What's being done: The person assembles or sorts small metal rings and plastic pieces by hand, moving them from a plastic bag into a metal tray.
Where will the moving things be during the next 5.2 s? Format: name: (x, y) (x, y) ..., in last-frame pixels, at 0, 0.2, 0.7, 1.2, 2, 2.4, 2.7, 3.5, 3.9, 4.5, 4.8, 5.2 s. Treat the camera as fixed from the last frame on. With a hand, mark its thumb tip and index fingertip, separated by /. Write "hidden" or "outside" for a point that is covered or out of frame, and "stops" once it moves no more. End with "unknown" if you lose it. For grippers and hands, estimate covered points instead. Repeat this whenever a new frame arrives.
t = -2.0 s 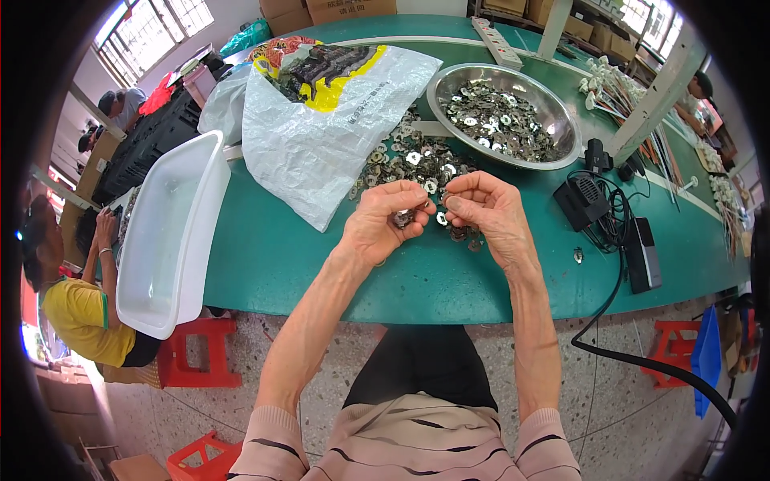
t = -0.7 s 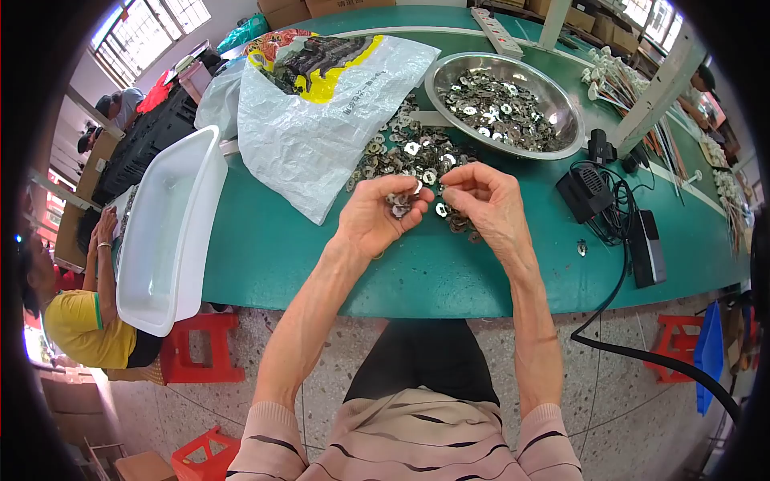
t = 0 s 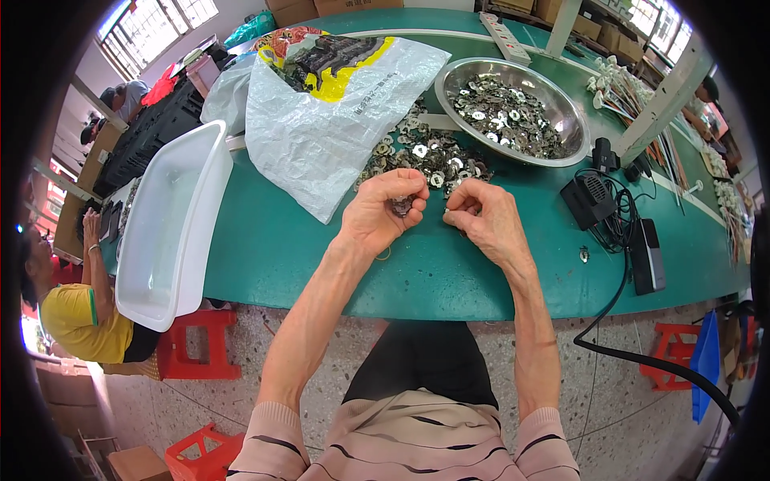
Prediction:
handful of small metal rings: (401, 206) (407, 213) (415, 220) (415, 222) (412, 218) (397, 199) (398, 204) (399, 208) (400, 209) (412, 222) stops
small metal ring: hidden (456, 193) (447, 200) (447, 197) (442, 211) hidden hidden hidden hidden hidden hidden hidden
left hand: (416, 178)/(419, 178) (431, 190)/(432, 188) (442, 197)/(441, 201) (442, 195)/(442, 203) (435, 196)/(437, 198) (407, 172)/(420, 172) (410, 172)/(420, 175) (417, 177)/(424, 178) (420, 180)/(426, 181) (442, 197)/(442, 202) stops
right hand: (451, 221)/(456, 211) (458, 198)/(459, 190) (453, 208)/(451, 188) (451, 205)/(450, 189) (449, 199)/(446, 197) (451, 219)/(455, 210) (452, 215)/(460, 212) (454, 203)/(457, 204) (456, 200)/(457, 205) (453, 193)/(454, 194) (450, 203)/(447, 191) (446, 209)/(442, 186)

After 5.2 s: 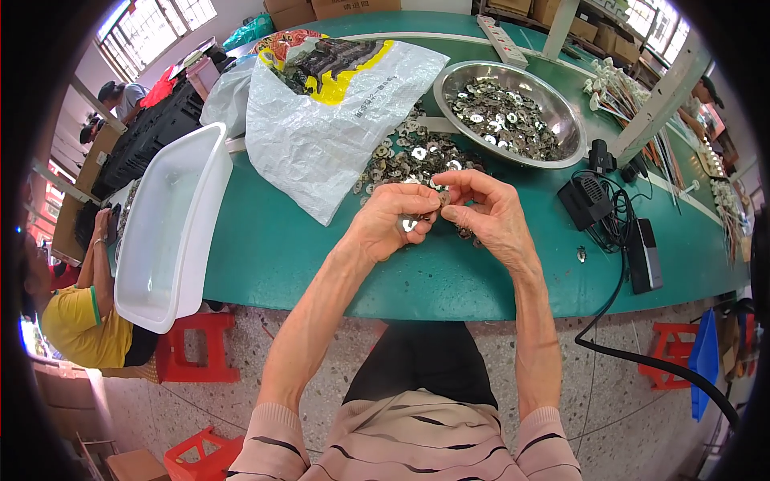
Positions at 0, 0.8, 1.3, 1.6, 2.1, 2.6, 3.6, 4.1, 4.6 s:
handful of small metal rings: (408, 222) (412, 222) (398, 200) (393, 205) (394, 204) (396, 208) (409, 217) (392, 200) (398, 204)
small metal ring: (443, 198) (446, 197) (416, 184) hidden hidden hidden hidden hidden hidden
small metal ring: hidden hidden hidden hidden hidden (441, 199) (437, 196) (410, 184) hidden
left hand: (435, 197)/(436, 204) (442, 195)/(443, 199) (404, 173)/(412, 177) (405, 177)/(410, 181) (410, 176)/(420, 175) (416, 180)/(421, 179) (430, 192)/(438, 188) (402, 174)/(406, 174) (411, 180)/(420, 171)
right hand: (445, 211)/(440, 188) (450, 201)/(460, 200) (448, 216)/(455, 208) (449, 221)/(456, 213) (446, 213)/(448, 205) (444, 203)/(450, 201) (442, 206)/(440, 191) (454, 208)/(456, 197) (453, 213)/(456, 212)

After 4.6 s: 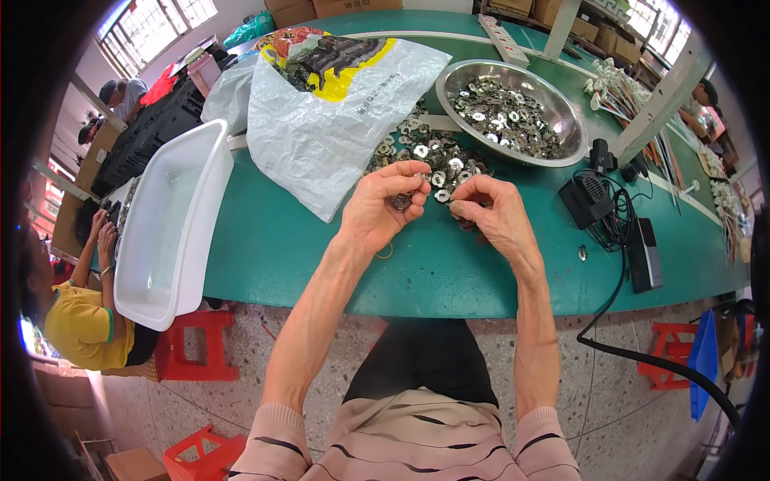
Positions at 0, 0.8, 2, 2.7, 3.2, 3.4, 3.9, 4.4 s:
handful of small metal rings: (401, 201) (411, 214) (391, 196) (392, 202) (400, 207) (408, 216) stops
small metal ring: hidden hidden (428, 216) (435, 205) (442, 195) (445, 195) (444, 193) (445, 203)
left hand: (414, 177)/(423, 169) (434, 189)/(439, 185) (402, 165)/(406, 171) (414, 176)/(416, 172) (422, 181)/(425, 177) (437, 192)/(441, 187) (438, 193)/(438, 189) (440, 191)/(441, 205)
right hand: (456, 210)/(458, 209) (459, 197)/(460, 199) (435, 221)/(438, 208) (431, 234)/(434, 225) (453, 192)/(448, 196) (458, 188)/(450, 193) (449, 201)/(448, 190) (454, 193)/(448, 187)

